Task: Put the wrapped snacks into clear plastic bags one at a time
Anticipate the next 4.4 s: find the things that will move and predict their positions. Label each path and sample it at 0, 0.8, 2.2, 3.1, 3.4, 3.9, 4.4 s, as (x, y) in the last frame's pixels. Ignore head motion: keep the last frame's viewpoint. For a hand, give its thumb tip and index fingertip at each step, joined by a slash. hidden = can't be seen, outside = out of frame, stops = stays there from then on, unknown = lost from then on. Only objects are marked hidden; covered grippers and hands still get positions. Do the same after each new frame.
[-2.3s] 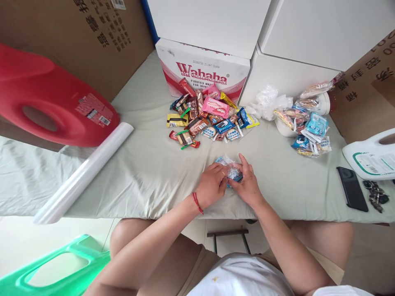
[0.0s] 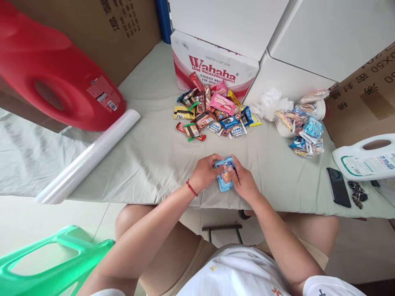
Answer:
blue snack packet in clear wrap: (225, 174) (229, 175) (312, 119) stops
clear plastic wrap sheet: (272, 97) (272, 97) (272, 97) (277, 98) (229, 150) (229, 156) (240, 143)
left hand: (228, 167)/(224, 163) (230, 161)/(226, 164) (216, 157)/(214, 154) (224, 151)/(223, 155) (226, 145)/(226, 157) (233, 155)/(226, 159) (225, 147)/(220, 151)
right hand: (229, 168)/(230, 154) (237, 167)/(229, 170) (278, 161)/(277, 164) (268, 108)/(272, 114) (237, 155)/(237, 153) (231, 158)/(231, 157) (255, 145)/(254, 146)

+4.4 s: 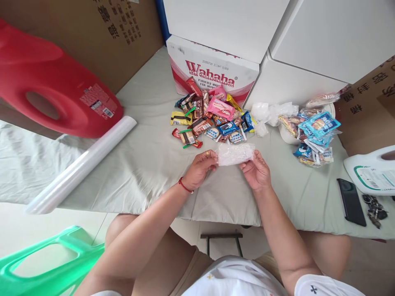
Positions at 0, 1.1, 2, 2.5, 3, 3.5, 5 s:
clear plastic wrap sheet: (235, 154) (232, 159) (227, 162) (230, 163) (232, 160) (223, 174) (232, 196)
left hand: (219, 157)/(215, 160) (227, 169)/(229, 171) (227, 163)/(219, 169) (219, 154)/(212, 158) (218, 153)/(207, 151) (224, 171)/(222, 177) (224, 181)/(223, 187)
right hand: (253, 155)/(253, 155) (233, 161)/(234, 164) (233, 168)/(235, 170) (257, 150)/(242, 151) (238, 161)/(237, 156) (226, 186)/(222, 169) (245, 178)/(245, 170)

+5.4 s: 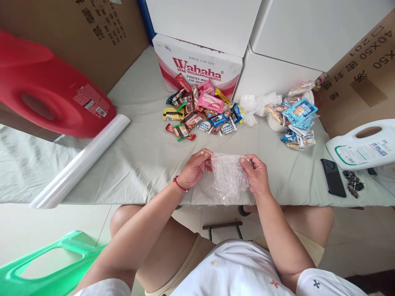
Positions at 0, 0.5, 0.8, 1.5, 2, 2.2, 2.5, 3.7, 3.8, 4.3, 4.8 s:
clear plastic wrap sheet: (229, 176) (226, 170) (228, 165) (228, 169) (228, 169) (232, 169) (232, 163) (230, 158) (231, 159) (233, 161) (224, 159)
left hand: (211, 155)/(212, 160) (213, 158)/(212, 158) (214, 173)/(221, 172) (221, 168)/(217, 169) (219, 168)/(214, 173) (217, 166)/(213, 169) (222, 170)/(219, 170) (216, 163)/(215, 166) (217, 163)/(217, 168) (221, 167)/(216, 166) (196, 153)/(193, 152)
right hand: (241, 158)/(242, 161) (240, 158)/(242, 157) (224, 163)/(221, 172) (220, 168)/(220, 170) (226, 169)/(227, 171) (231, 166)/(232, 167) (224, 169)/(224, 170) (226, 167)/(222, 165) (222, 169)/(220, 165) (225, 165)/(225, 167) (253, 162)/(256, 163)

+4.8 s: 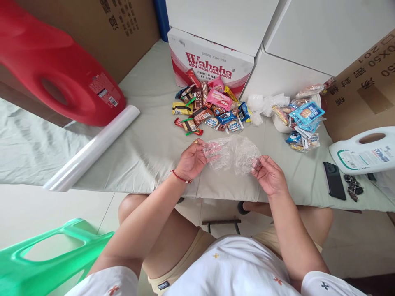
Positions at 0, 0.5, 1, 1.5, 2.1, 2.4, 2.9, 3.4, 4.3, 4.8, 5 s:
clear plastic wrap sheet: (231, 155) (237, 169) (238, 171) (243, 170) (243, 164) (239, 162) (242, 163) (241, 168) (226, 164) (232, 159) (234, 160)
left hand: (205, 147)/(202, 146) (211, 143)/(205, 145) (216, 143)/(211, 146) (226, 158)/(223, 156) (223, 153)/(221, 152) (220, 148)/(217, 150) (223, 150)/(221, 154) (224, 152)/(222, 157) (204, 136)/(204, 140) unknown
right hand: (260, 159)/(262, 161) (271, 164)/(273, 167) (215, 167)/(213, 165) (225, 158)/(228, 156) (226, 159)/(227, 159) (229, 158)/(230, 158) (226, 157)/(226, 154) (225, 155)/(227, 156) (240, 151)/(243, 154) (257, 146)/(262, 149) (254, 145)/(258, 149)

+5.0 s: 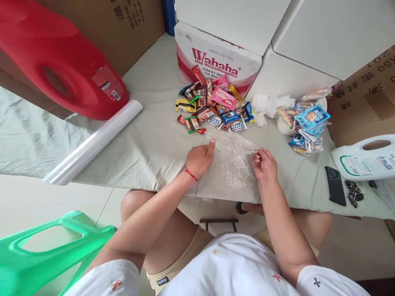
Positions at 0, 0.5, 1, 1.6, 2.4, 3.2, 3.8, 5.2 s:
clear plastic wrap sheet: (236, 160) (242, 150) (237, 148) (234, 151) (236, 147) (237, 149) (235, 159) (232, 167)
left hand: (215, 139)/(211, 154) (224, 149)/(217, 159) (225, 149)/(222, 156) (222, 147)/(224, 150) (206, 134)/(204, 142) (223, 170)/(228, 154) (226, 163)/(221, 157) unknown
right hand: (257, 147)/(261, 151) (276, 140)/(280, 143) (235, 163)/(238, 167) (234, 160)/(235, 166) (263, 170)/(264, 172) (260, 169)/(263, 170) (262, 176)/(263, 177) (254, 122)/(251, 122)

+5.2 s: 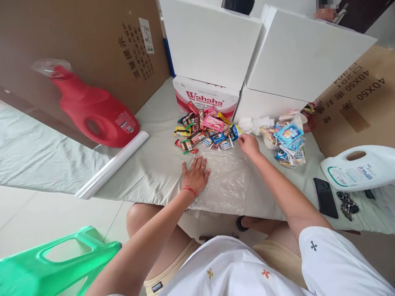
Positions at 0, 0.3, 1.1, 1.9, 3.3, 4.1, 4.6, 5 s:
pink snack packets: (214, 123) (210, 120) (204, 112) (207, 116) (218, 170) (214, 168) (215, 167) (213, 170)
right hand: (239, 141)/(237, 141) (211, 131)/(215, 120) (203, 117)/(205, 105) (204, 125)/(212, 113) (223, 180)/(220, 168) (213, 179)/(213, 162) (216, 177)/(214, 160) (213, 179)/(210, 162)

